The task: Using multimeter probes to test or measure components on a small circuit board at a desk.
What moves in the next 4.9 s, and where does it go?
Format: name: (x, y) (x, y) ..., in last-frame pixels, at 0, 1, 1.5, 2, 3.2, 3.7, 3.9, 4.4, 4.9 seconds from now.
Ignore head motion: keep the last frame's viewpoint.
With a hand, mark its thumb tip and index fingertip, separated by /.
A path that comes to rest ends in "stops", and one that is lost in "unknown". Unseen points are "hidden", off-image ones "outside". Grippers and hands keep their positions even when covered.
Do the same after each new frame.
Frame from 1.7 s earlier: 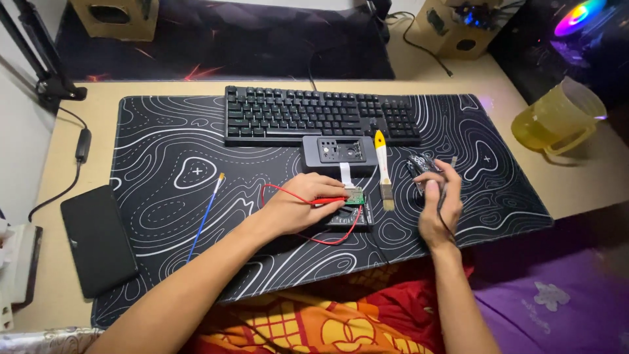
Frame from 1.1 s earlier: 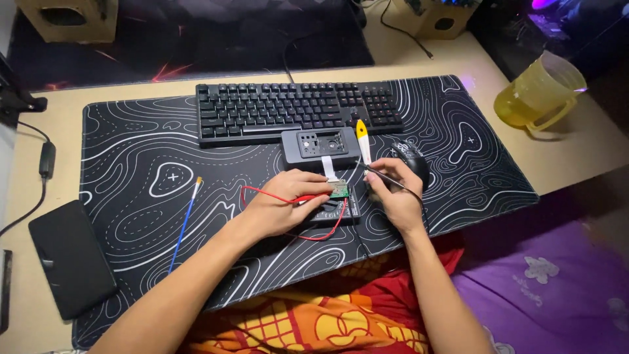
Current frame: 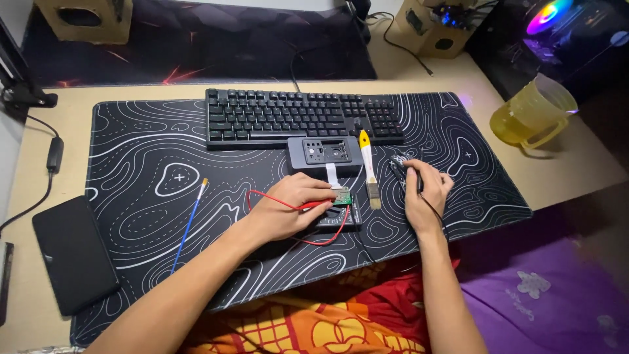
black multimeter probe: (418, 179) (412, 181) (389, 183) (390, 187) (375, 193) (374, 193) (373, 192) (371, 195) (356, 243)
right hand: (410, 170)/(404, 165) (403, 171)/(394, 161) (382, 175)/(375, 165) (374, 180)/(364, 188) (356, 199)/(356, 189) (357, 198)/(357, 190) (355, 198)/(354, 190) (354, 200)/(354, 192) (337, 242)/(332, 238)

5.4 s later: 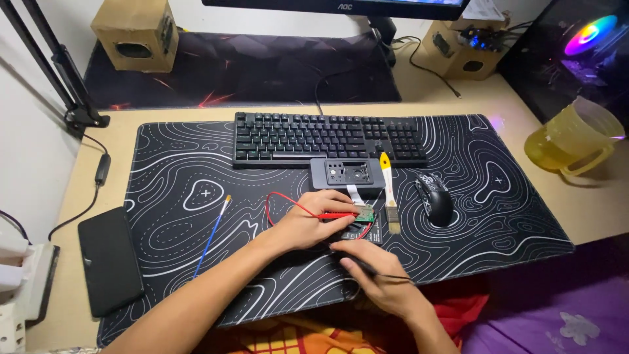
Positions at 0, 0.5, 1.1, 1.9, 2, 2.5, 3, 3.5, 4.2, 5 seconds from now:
black multimeter probe: (362, 265) (413, 207) (399, 217) stops
right hand: (345, 262)/(333, 248) (405, 202)/(399, 197) (387, 218)/(382, 213) (384, 220)/(379, 213) stops

